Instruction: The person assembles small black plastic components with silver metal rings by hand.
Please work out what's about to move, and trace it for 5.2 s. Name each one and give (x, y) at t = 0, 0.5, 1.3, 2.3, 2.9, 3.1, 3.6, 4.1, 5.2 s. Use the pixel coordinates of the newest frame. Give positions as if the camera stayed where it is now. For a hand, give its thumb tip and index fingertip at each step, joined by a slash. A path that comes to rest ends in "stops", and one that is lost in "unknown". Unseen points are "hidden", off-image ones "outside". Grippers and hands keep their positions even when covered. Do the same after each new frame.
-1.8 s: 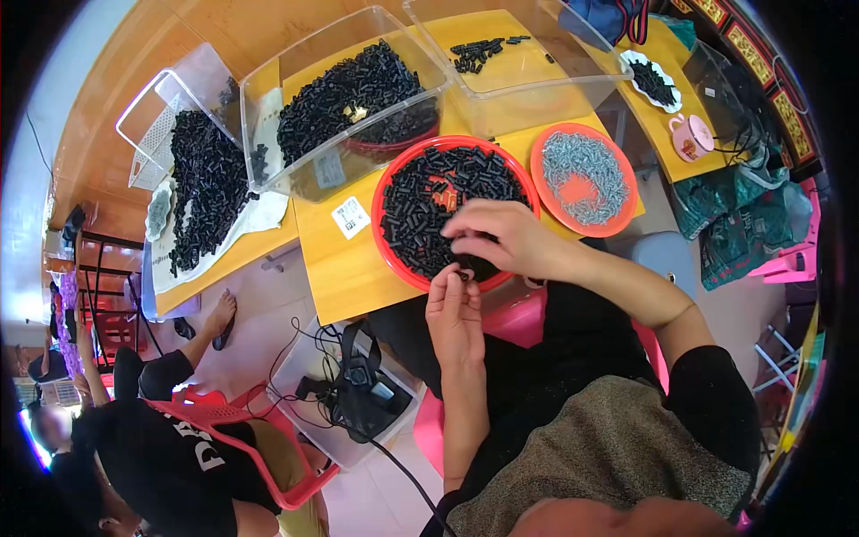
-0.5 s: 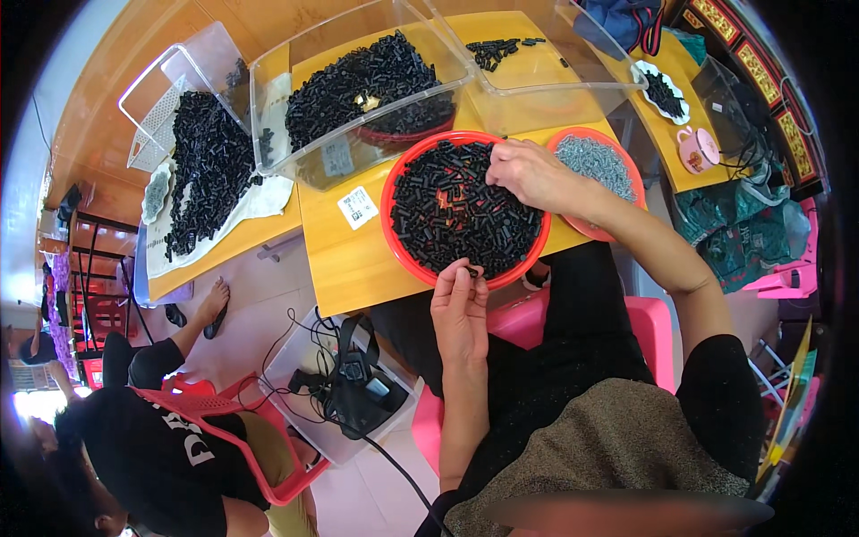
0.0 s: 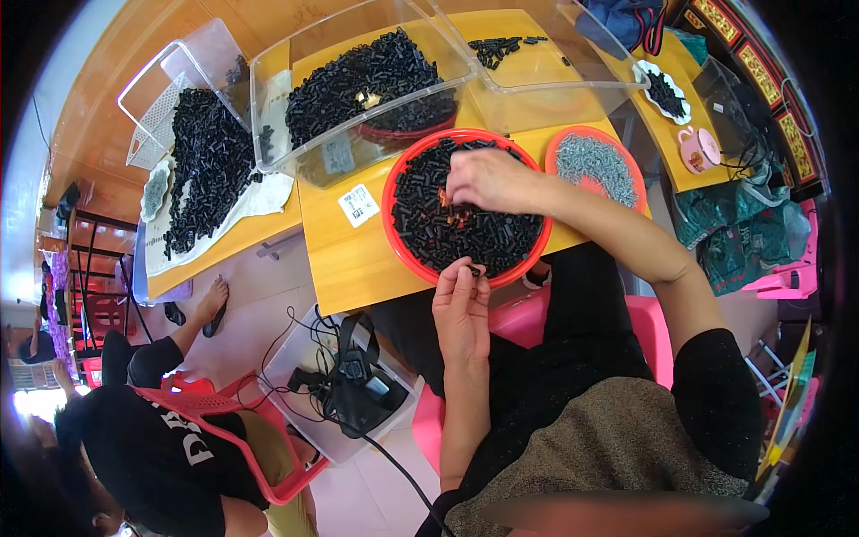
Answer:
small black plastic component: (475, 270) (476, 270) (477, 270) (491, 273) (512, 281) (522, 286) (516, 281) (511, 280) (519, 284)
left hand: (461, 271)/(464, 260) (462, 271)/(465, 260) (461, 271)/(465, 260) (479, 273)/(482, 261) (501, 277)/(505, 268) (513, 283)/(517, 274) (504, 278)/(509, 269) (500, 276)/(505, 267) (506, 282)/(511, 272)
right hand: (461, 197)/(461, 193) (467, 193)/(467, 189) (444, 196)/(448, 188) (461, 208)/(460, 207) (464, 195)/(465, 190) (480, 251)/(470, 236) (492, 167)/(490, 162) (414, 69)/(408, 69) (374, 100)/(352, 80)

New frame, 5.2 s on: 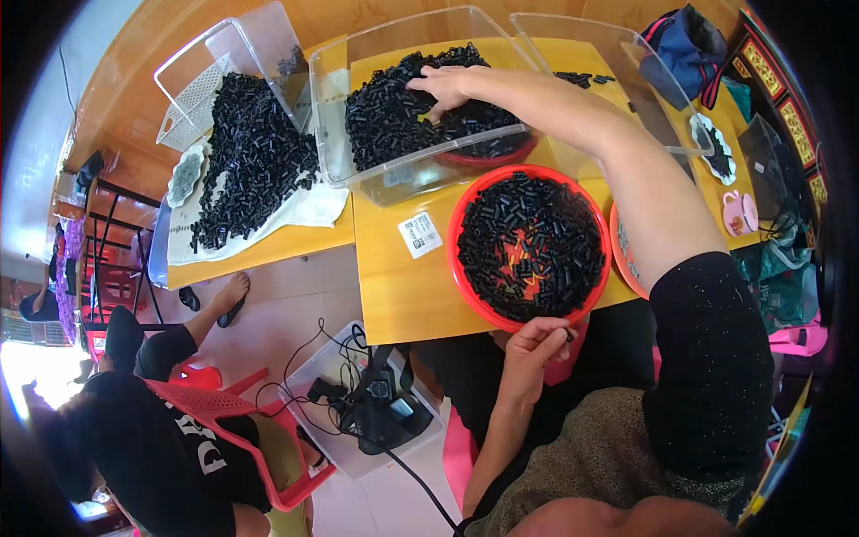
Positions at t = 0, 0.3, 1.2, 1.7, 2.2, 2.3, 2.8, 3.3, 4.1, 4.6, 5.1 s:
small black plastic component: (569, 334) (568, 333) (554, 326) (555, 322) (552, 323) (552, 322) (549, 322) (550, 323) (546, 318) (540, 323) (543, 324)
handful of black plastic components: (444, 102) (439, 101) (531, 119) (534, 243) hidden hidden hidden hidden hidden hidden hidden
left hand: (558, 332)/(563, 321) (556, 332)/(561, 320) (548, 322)/(553, 312) (544, 319)/(550, 309) (541, 320)/(546, 310) (541, 319)/(547, 309) (540, 320)/(545, 308) (539, 320)/(548, 308) (529, 320)/(535, 302) stops
right hand: (437, 118)/(414, 92) (416, 123)/(410, 89) (497, 109)/(514, 129) (517, 224)/(509, 223) (557, 232)/(554, 225) (552, 240)/(551, 233) (535, 252)/(538, 243) (565, 324)/(561, 313) (574, 319)/(567, 311) (564, 340)/(558, 331) (564, 341)/(558, 334)

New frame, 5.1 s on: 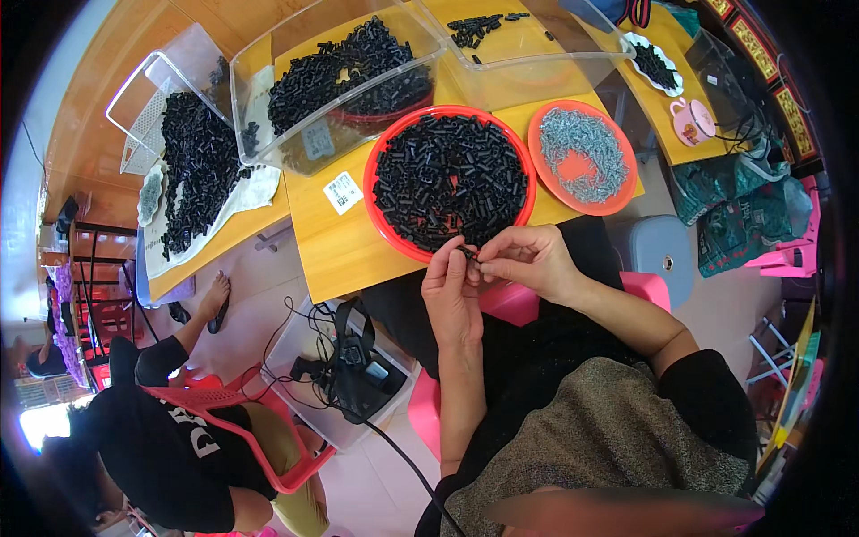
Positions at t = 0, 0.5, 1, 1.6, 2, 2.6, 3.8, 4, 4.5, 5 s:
small black plastic component: (468, 254) (471, 252) (478, 255) (478, 254) (477, 253) (478, 254) (510, 266) (517, 270) (529, 241) (528, 55)
left hand: (456, 255)/(456, 237) (461, 255)/(459, 237) (467, 256)/(466, 237) (471, 256)/(467, 237) (470, 256)/(464, 236) (474, 257)/(467, 238) (509, 265)/(493, 235) (516, 268)/(502, 237) (484, 253)/(483, 233) (454, 249)/(456, 237)
right hand: (492, 267)/(483, 260) (493, 267)/(489, 262) (497, 276)/(497, 253) (499, 266)/(505, 243) (495, 268)/(505, 242) (499, 268)/(511, 239) (525, 281)/(527, 248) (530, 283)/(532, 249) (539, 248)/(553, 227) (517, 72)/(541, 66)

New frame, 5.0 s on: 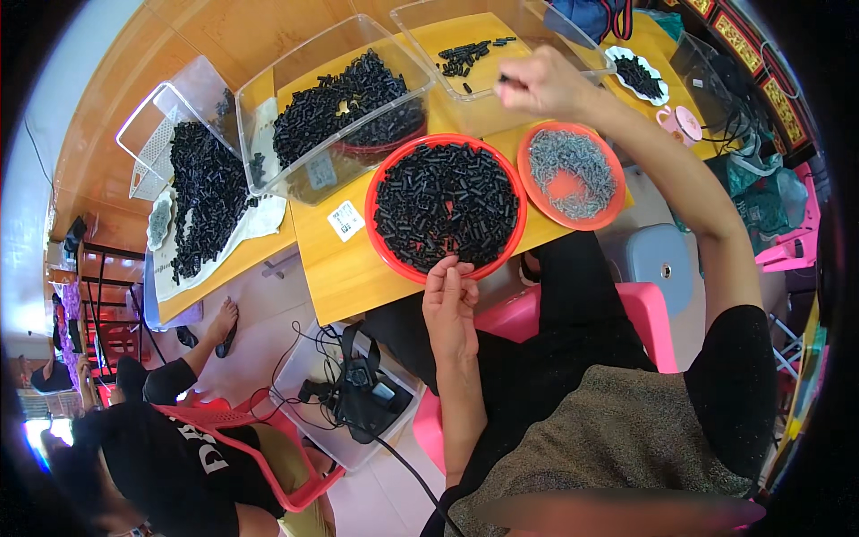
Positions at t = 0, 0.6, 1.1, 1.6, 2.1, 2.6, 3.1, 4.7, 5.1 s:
small black plastic component: (510, 82) (483, 72) (483, 72) hidden hidden hidden hidden hidden hidden
small black plastic component: hidden hidden hidden hidden hidden hidden (438, 191) (464, 248) (467, 257)
small silver metal ring: hidden hidden hidden hidden (548, 186) (550, 191) (558, 191) (471, 245) (472, 260)
left hand: (450, 270)/(452, 258) (449, 270)/(451, 260) (448, 270)/(451, 260) (443, 271)/(446, 260) (440, 272)/(443, 261) (446, 251)/(440, 242) (438, 199)/(435, 187) unknown
right hand: (500, 99)/(522, 92) (465, 200)/(464, 199) (448, 208)/(451, 204) (575, 152)/(569, 156) (555, 187)/(554, 184) (559, 192)/(567, 187) (565, 193)/(559, 191) (490, 246)/(472, 231) (488, 249)/(468, 230)

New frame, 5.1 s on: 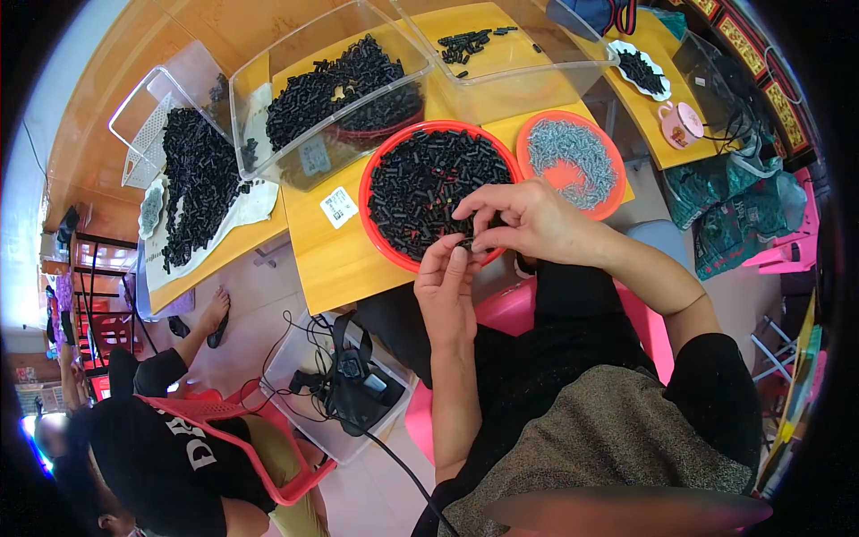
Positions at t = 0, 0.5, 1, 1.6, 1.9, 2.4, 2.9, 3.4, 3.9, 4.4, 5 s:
small black plastic component: (464, 246) (475, 251) (477, 251) (451, 252) (429, 253) (427, 253) (426, 251) (427, 251) (425, 253) (430, 252) (442, 249)
left hand: (458, 250)/(455, 235) (459, 250)/(467, 241) (463, 251)/(472, 244) (437, 253)/(446, 243) (414, 256)/(420, 242) (413, 255)/(419, 241) (413, 255)/(418, 240) (413, 254)/(419, 241) (411, 255)/(417, 242) (417, 255)/(420, 240) (432, 254)/(429, 234)
right hand: (487, 237)/(467, 217) (480, 215)/(446, 191) (477, 236)/(445, 213) (486, 179)/(475, 180) (471, 171)/(467, 165) (455, 175)/(453, 173) (441, 179)/(433, 177) (468, 162)/(466, 162) (443, 198)/(440, 191) (443, 203)/(445, 206) (464, 254)/(458, 238)

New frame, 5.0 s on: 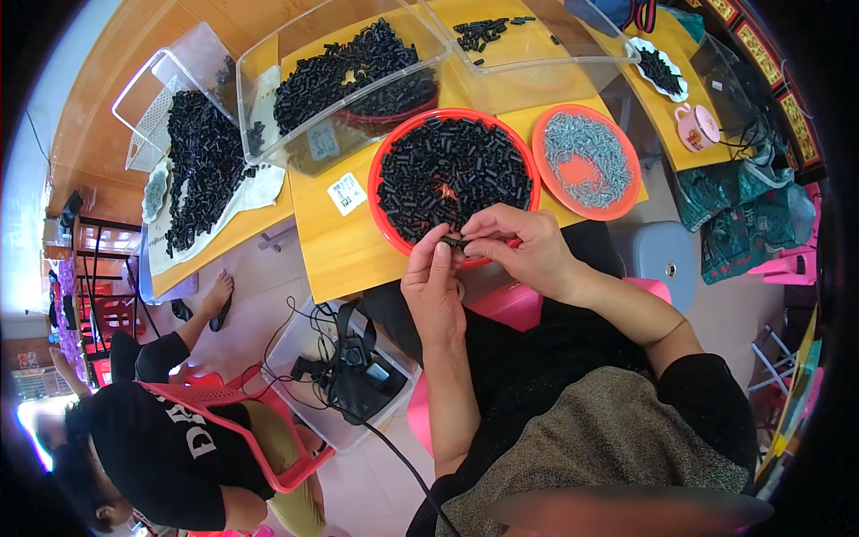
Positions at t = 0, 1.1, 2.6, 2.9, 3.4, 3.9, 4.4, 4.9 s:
small black plastic component: (452, 242) (463, 249) (532, 263) (524, 248) hidden hidden hidden hidden
left hand: (442, 246)/(439, 225) (462, 251)/(458, 231) (532, 264)/(517, 226) (535, 261)/(516, 222) (493, 246)/(488, 234) (484, 244)/(481, 232) (451, 241)/(448, 223) (456, 241)/(458, 227)
right hand: (475, 247)/(470, 231) (484, 251)/(502, 230) (531, 282)/(543, 249) (529, 266)/(540, 242) (484, 101)/(485, 92) (460, 190)/(467, 185) (471, 245)/(472, 235) (571, 173)/(576, 176)

